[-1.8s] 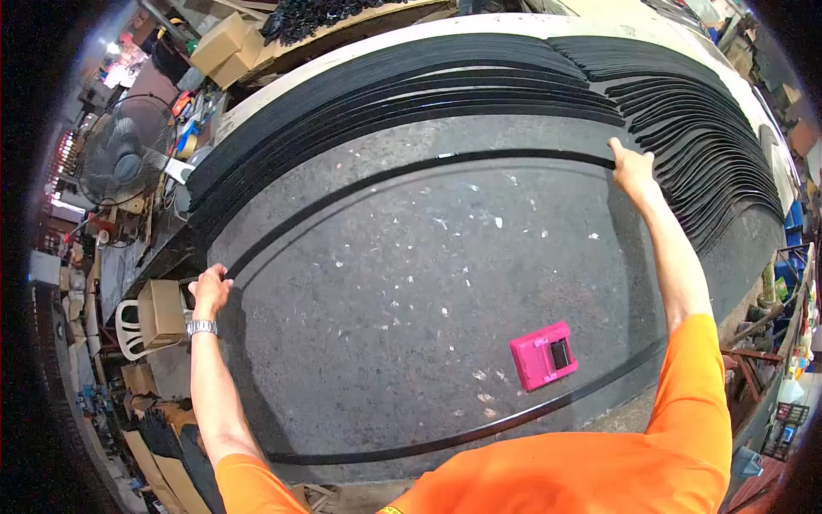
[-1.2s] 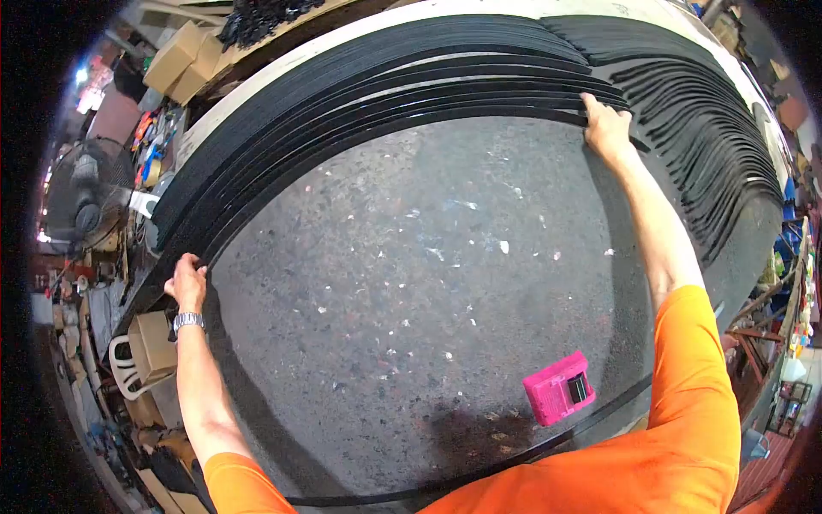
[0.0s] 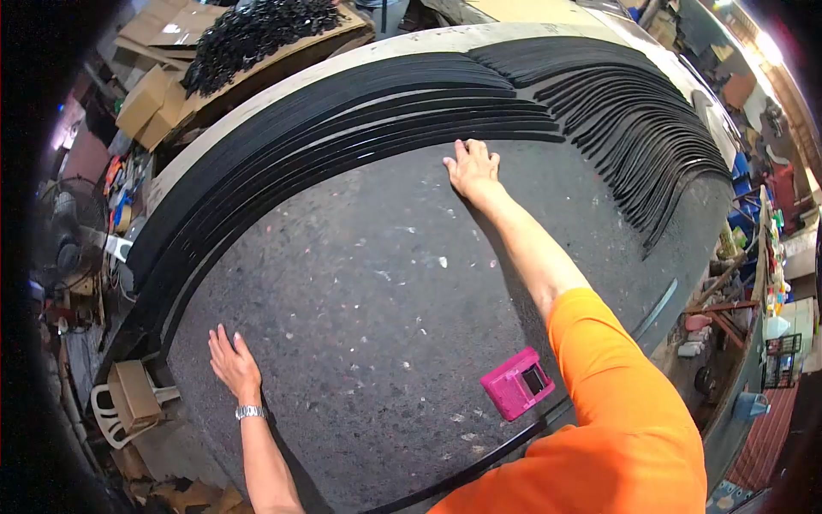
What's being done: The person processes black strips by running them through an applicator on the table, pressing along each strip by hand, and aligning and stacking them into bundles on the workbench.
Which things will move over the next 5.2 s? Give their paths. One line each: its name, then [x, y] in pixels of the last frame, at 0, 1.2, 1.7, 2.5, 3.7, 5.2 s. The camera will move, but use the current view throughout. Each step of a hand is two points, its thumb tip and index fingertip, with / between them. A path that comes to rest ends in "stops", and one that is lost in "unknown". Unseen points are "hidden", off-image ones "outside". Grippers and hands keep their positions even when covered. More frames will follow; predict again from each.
left hand: [237, 337]/[218, 326] [216, 319]/[193, 316] [340, 445]/[300, 432] [381, 468]/[341, 459] unknown
right hand: [445, 161]/[459, 141] [455, 262]/[461, 231] [477, 283]/[477, 255] [564, 368]/[568, 344] [672, 296]/[678, 280] [668, 314]/[672, 300]

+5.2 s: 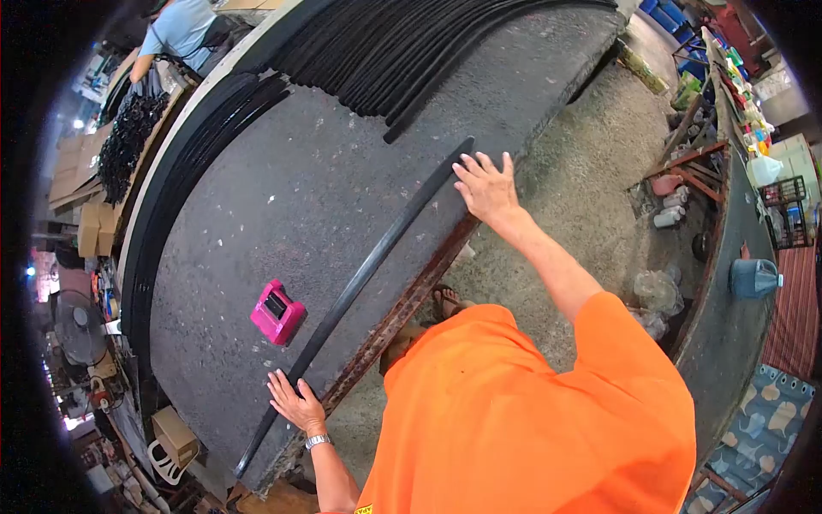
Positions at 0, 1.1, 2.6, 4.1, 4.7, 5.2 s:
long black strip: [333, 317] [333, 317] [263, 282] [227, 89] [207, 130] [182, 254]
left hand: [300, 381]/[277, 370] [300, 385]/[276, 374] [156, 494]/[152, 493] unknown
right hand: [460, 186]/[459, 165] [431, 207]/[419, 184] [380, 212]/[379, 208] [267, 304]/[263, 302] [256, 303]/[254, 299] [321, 229]/[315, 228]

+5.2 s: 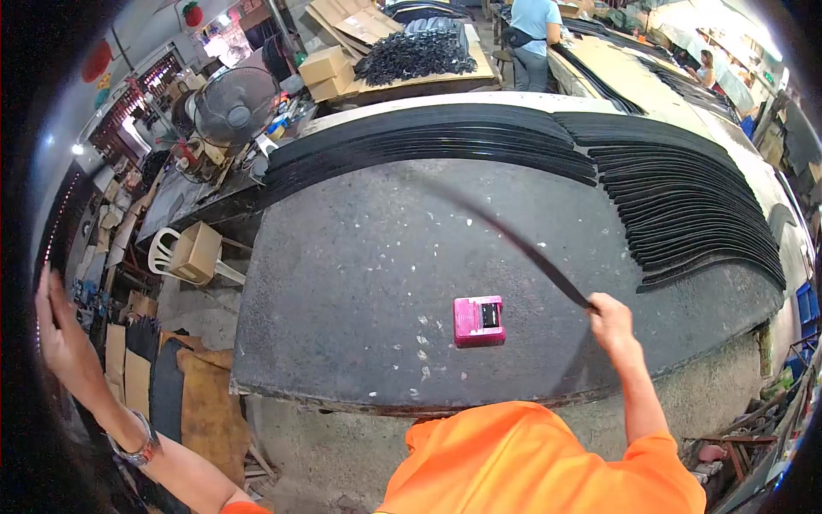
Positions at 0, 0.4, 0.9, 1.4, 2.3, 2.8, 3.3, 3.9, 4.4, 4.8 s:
long black strip: [450, 195] [402, 331] [390, 358] [377, 357] [392, 355] [376, 357] [372, 346] [376, 328] stops
left hand: [59, 290]/[52, 273] [249, 328]/[244, 328] [318, 338]/[313, 323] [425, 368]/[416, 352] [422, 363]/[414, 349] [419, 364]/[411, 350] [394, 353]/[400, 341] [398, 332]/[410, 318] [405, 322]/[412, 315] [399, 323]/[405, 317]
right hand: [593, 310]/[591, 306] [644, 347]/[643, 340] [587, 365]/[583, 357] [541, 375]/[537, 359] [543, 370]/[539, 352] [539, 372]/[534, 353] [450, 354]/[441, 344] [435, 332]/[435, 326] [441, 331]/[441, 325] [430, 331]/[430, 326]

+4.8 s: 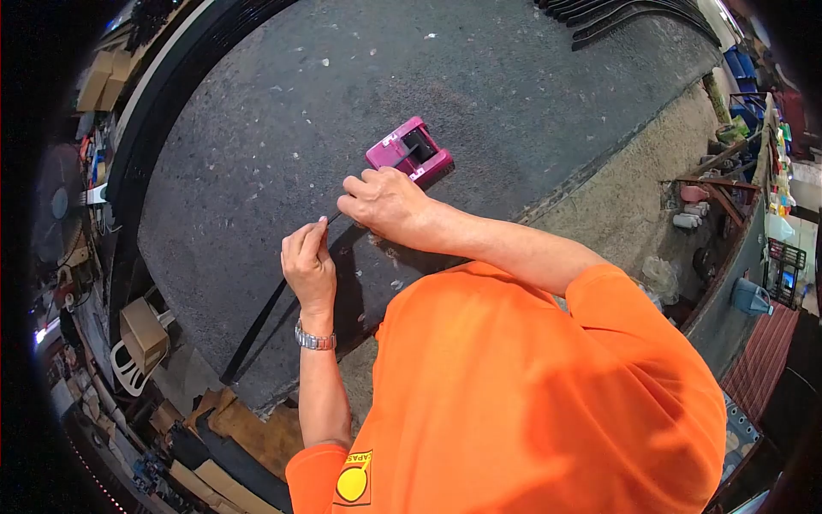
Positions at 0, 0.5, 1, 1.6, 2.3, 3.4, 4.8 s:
long black strip: [302, 257] [327, 230] [374, 180] [498, 103] [592, 108] [634, 52] [373, 140]
left hand: [323, 232]/[324, 221] [365, 189]/[367, 179] [389, 168]/[386, 156] [403, 154]/[394, 151] [411, 146]/[398, 148] [445, 102]/[432, 101] [152, 394]/[147, 396]
right hand: [362, 214]/[359, 209] [386, 180]/[384, 175] [512, 109]/[505, 104] [643, 87]/[645, 85] [728, 133]/[730, 128] unknown

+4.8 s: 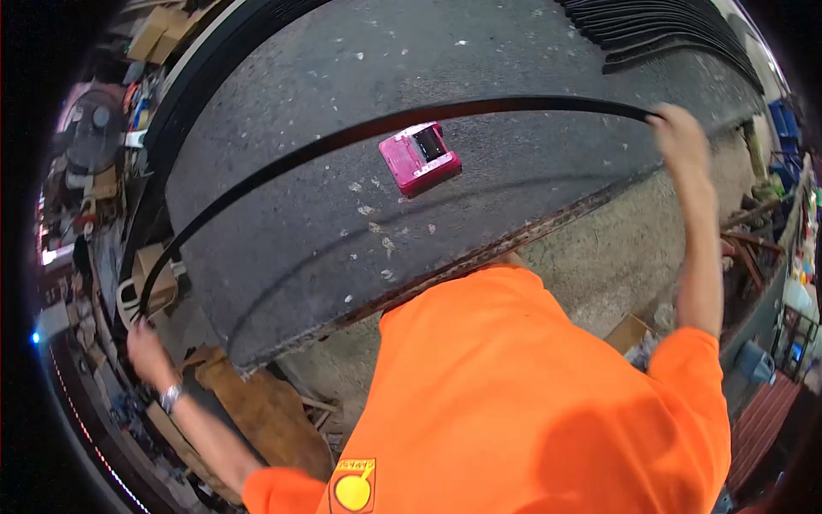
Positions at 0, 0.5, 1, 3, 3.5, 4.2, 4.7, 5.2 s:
long black strip: [366, 130] hidden hidden hidden [679, 139] [400, 69] [336, 118] [328, 126]

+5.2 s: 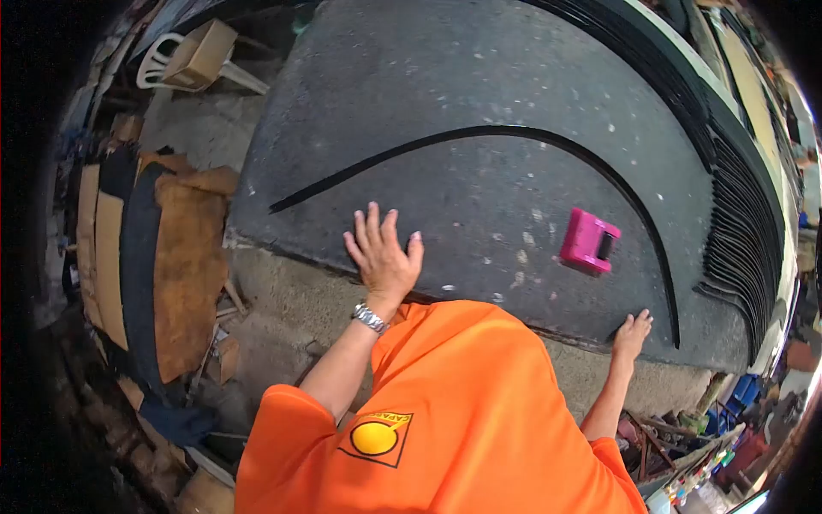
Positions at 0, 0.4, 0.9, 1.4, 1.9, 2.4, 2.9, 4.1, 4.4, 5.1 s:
long black strip: [539, 135] [539, 135] [539, 135] [539, 135] [540, 136] [536, 145] [511, 141] [498, 140] [503, 139] [505, 139]
left hand: [414, 238]/[391, 211] [411, 237]/[388, 211] [392, 219]/[378, 205] [383, 218]/[368, 200] [331, 170]/[335, 157] [331, 166]/[334, 156] [295, 209]/[297, 199] [298, 214]/[298, 205] stops
right hand: [629, 316]/[646, 310] [633, 315]/[648, 309] [632, 314]/[647, 308] [629, 316]/[643, 308] [536, 286]/[542, 272] [387, 212]/[397, 171] [377, 208]/[384, 164] [351, 219]/[347, 177] [343, 224]/[340, 183] [344, 222]/[341, 180]

